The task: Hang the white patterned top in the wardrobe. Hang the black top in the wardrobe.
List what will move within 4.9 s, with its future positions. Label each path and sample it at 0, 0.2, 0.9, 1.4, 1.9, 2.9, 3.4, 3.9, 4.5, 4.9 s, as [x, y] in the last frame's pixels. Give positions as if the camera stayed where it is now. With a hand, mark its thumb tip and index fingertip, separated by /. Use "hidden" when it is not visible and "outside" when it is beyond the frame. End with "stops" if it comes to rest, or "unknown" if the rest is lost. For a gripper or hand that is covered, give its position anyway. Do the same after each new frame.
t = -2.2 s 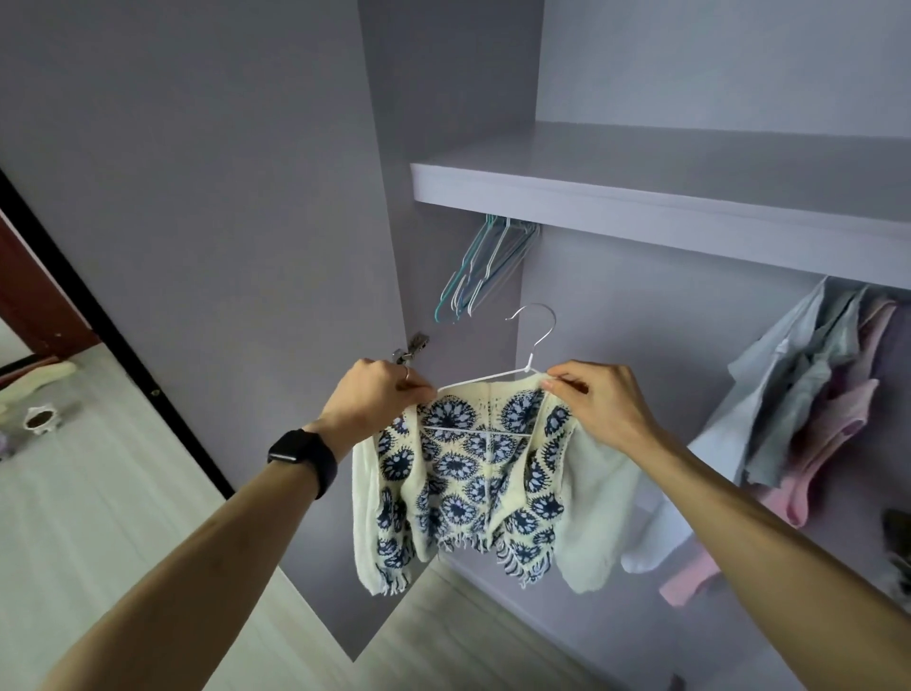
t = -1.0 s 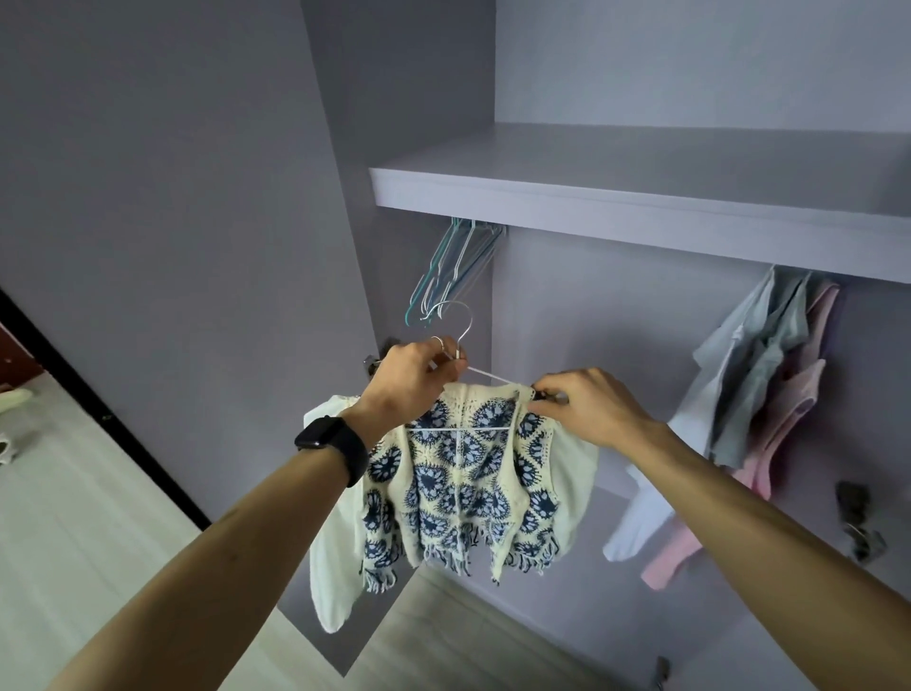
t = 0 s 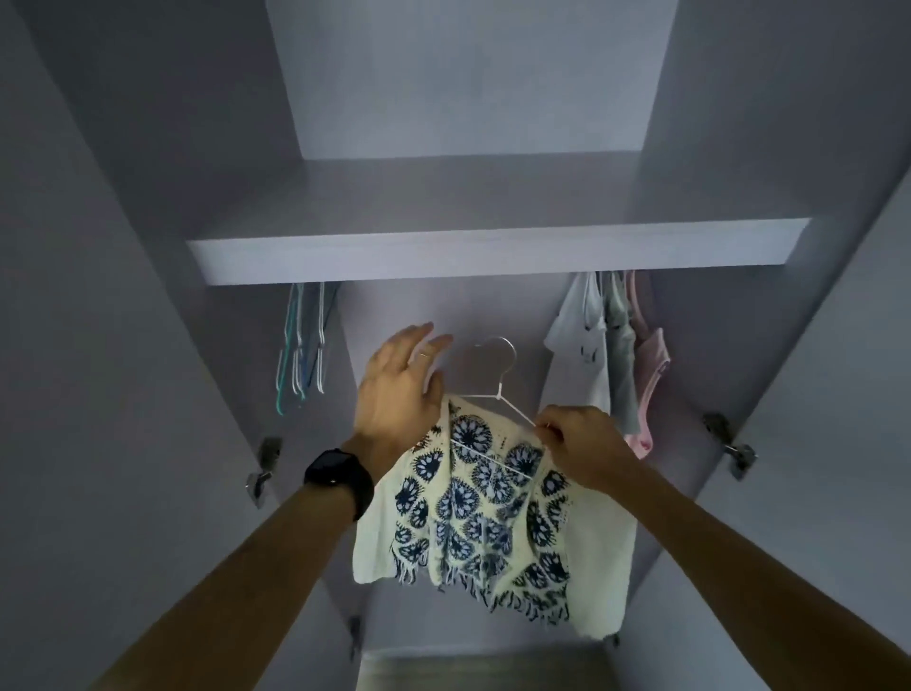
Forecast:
white top with blue pattern: [491, 506] [513, 509] [532, 441] [535, 387] [542, 382] [565, 361] stops
white wire hanger: [500, 399] [520, 382] [553, 341] [571, 279] [568, 284] [578, 274] hidden hidden hidden hidden
left hand: [435, 371]/[441, 335] [457, 312]/[451, 244] [481, 278]/[464, 233] [487, 278]/[466, 234] [485, 284]/[464, 239] [615, 579]/[605, 524] outside outside unknown
right hand: [543, 427]/[546, 437] [555, 412]/[555, 423] [554, 371]/[549, 382] [567, 290]/[576, 295] [567, 299]/[578, 301] [680, 614]/[674, 604] outside unknown

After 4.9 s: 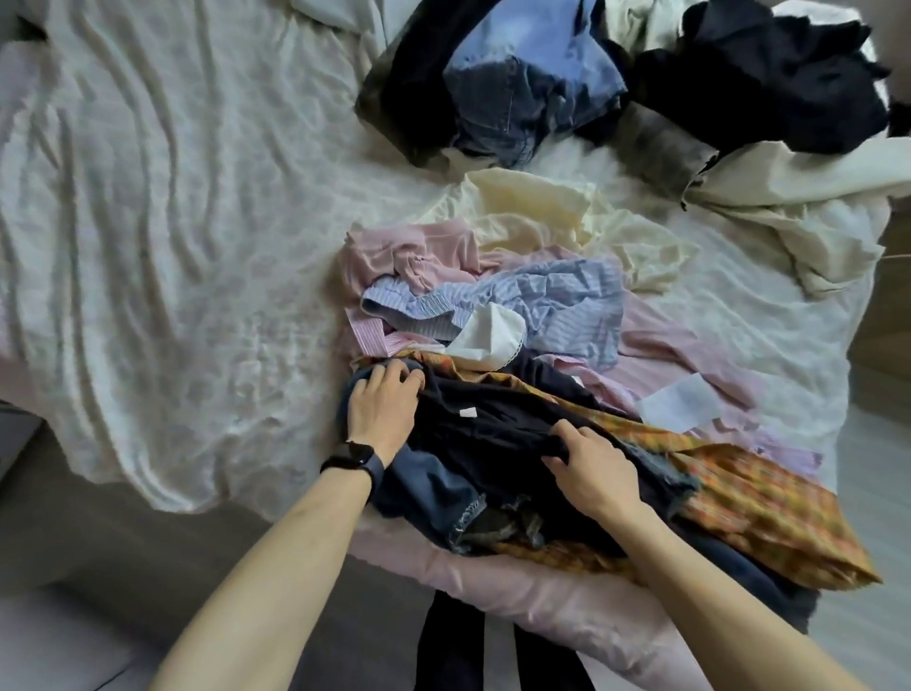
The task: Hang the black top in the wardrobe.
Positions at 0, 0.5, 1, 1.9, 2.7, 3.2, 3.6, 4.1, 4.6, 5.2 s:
black top: [491, 435] [521, 472] outside hidden hidden hidden hidden hidden hidden hidden
left hand: [414, 396]/[415, 378] [324, 415]/[316, 419] unknown
right hand: [543, 453]/[551, 434] [609, 361]/[602, 332] unknown

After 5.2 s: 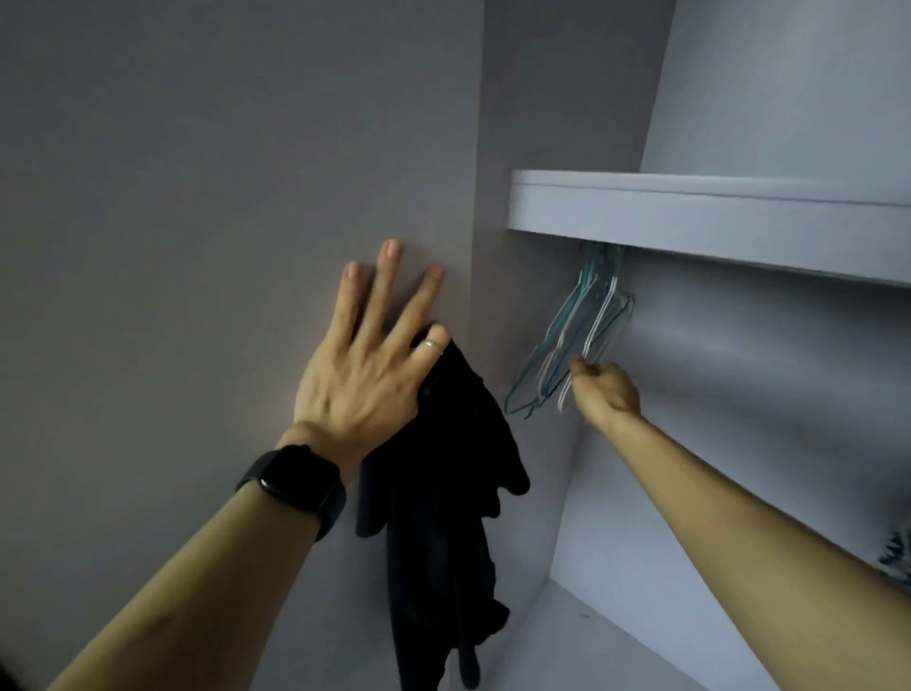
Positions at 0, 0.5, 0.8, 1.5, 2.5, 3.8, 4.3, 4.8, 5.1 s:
black top: [441, 499] [427, 529] [427, 526] [421, 526] outside outside outside outside [631, 665]
white wire hanger: [609, 292] [598, 314] [601, 307] [627, 307] [800, 631] outside outside outside outside
left hand: [414, 356]/[420, 328] [415, 361]/[422, 339] [416, 361]/[421, 342] [406, 365]/[412, 348] outside outside [346, 612]/[341, 595] [562, 489]/[553, 485] [636, 442]/[634, 441]
right hand: [576, 356]/[578, 379] [553, 373]/[560, 377] [578, 364]/[581, 369] [653, 349]/[638, 376] outside outside outside outside outside

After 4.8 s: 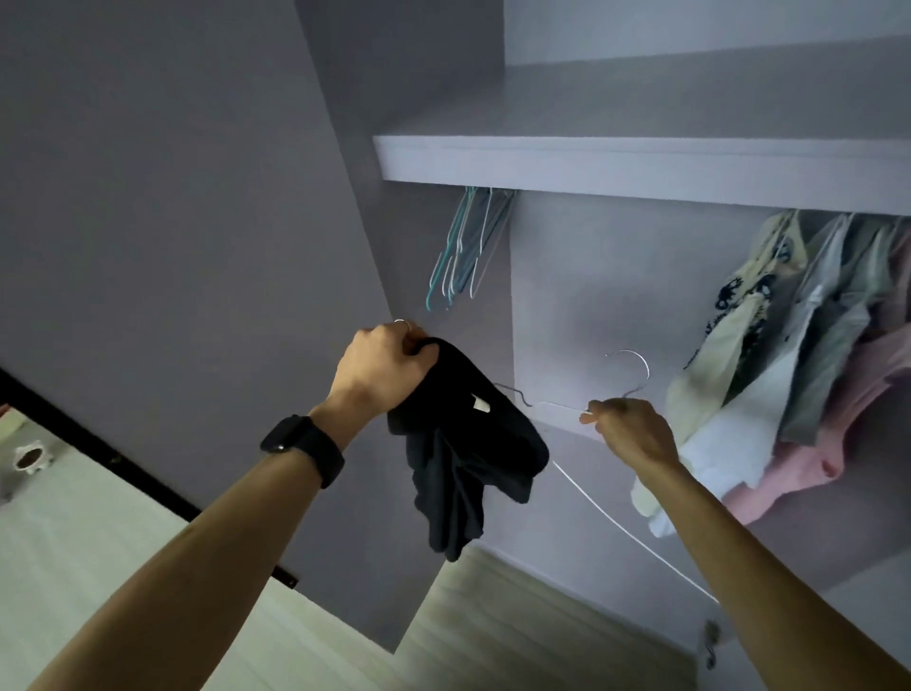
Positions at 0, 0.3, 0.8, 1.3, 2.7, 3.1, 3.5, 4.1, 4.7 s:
black top: [463, 435] [465, 410] [499, 392] [461, 406] [475, 456] [459, 453] [482, 457] [469, 445] [494, 442]
white wire hanger: [598, 417] [669, 336] [585, 306] [549, 341] [469, 310] [441, 333] [434, 350] [450, 337] [461, 345]
left hand: [430, 344]/[430, 344] [459, 313]/[463, 311] [433, 250]/[435, 250] [350, 266]/[350, 261] [376, 350]/[379, 353] [402, 327]/[402, 330] [437, 339]/[444, 348] [452, 328]/[463, 340] [465, 336]/[477, 345]
right hand: [595, 405]/[582, 421] [652, 306]/[666, 332] [564, 292]/[578, 303] [533, 335]/[570, 350] [551, 336]/[566, 360] [531, 356]/[549, 371] [538, 363]/[545, 372] [573, 386]/[567, 351] [566, 331]/[579, 362]

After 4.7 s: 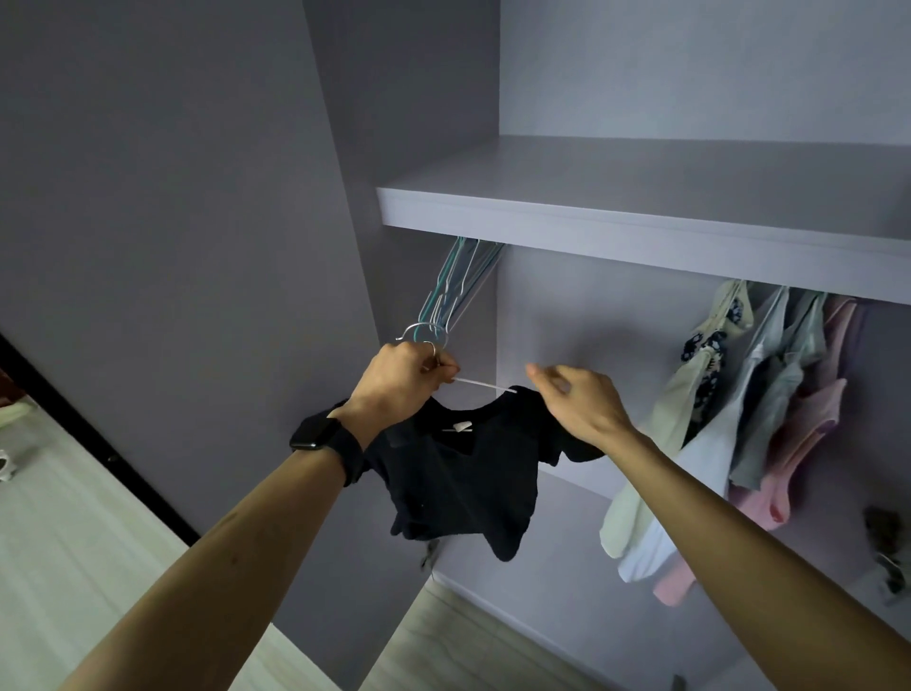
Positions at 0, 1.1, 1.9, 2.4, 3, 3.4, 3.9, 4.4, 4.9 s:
black top: [463, 467] [449, 494] [533, 498] [590, 441] [591, 434] [630, 369] [674, 382] [664, 371] [667, 371]
white wire hanger: [438, 376] [451, 394] [526, 379] [619, 335] [633, 349] [684, 284] [726, 283] [712, 285] [703, 281]
left hand: [442, 368]/[452, 377] [453, 389]/[458, 396] [482, 372]/[488, 349] [551, 247]/[546, 193] [567, 243]/[550, 193] [566, 244]/[549, 196] [569, 239]/[551, 192] [573, 242]/[553, 195] [546, 308]/[543, 257]
right hand: [532, 369]/[544, 398] [519, 421]/[514, 391] [574, 423]/[585, 436] [618, 387]/[619, 403] [629, 377]/[624, 387] [667, 307]/[666, 324] [721, 317]/[749, 321] [691, 324]/[722, 337] [619, 393]/[630, 381]

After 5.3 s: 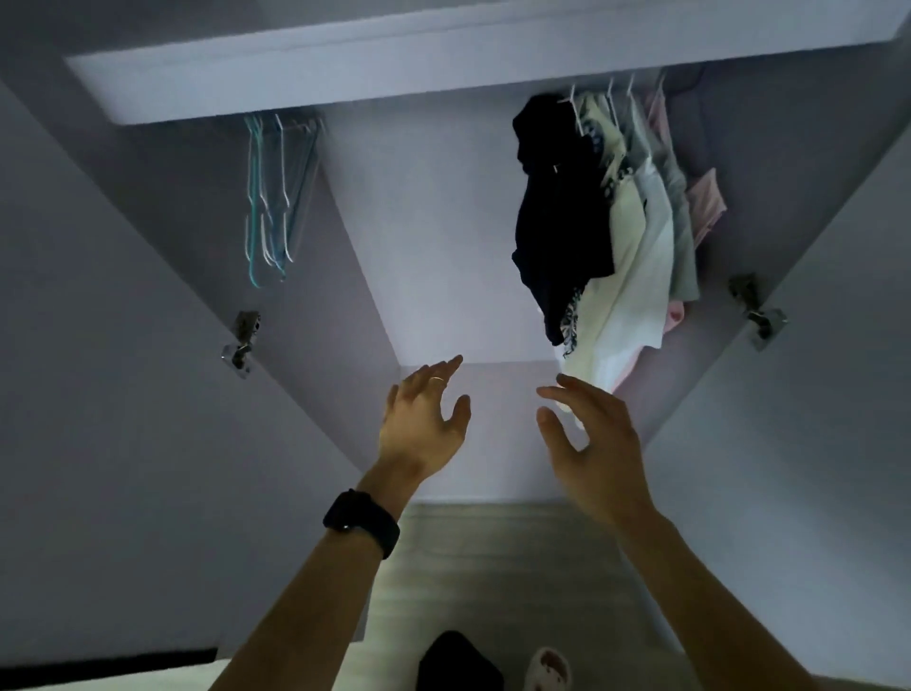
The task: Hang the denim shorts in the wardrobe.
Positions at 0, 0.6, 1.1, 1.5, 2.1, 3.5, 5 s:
denim shorts: hidden outside outside outside outside hidden [632, 350]
left hand: [465, 394]/[454, 352] [661, 542]/[695, 516] outside outside outside unknown
right hand: [540, 416]/[540, 393] [709, 636]/[720, 625] outside outside outside unknown

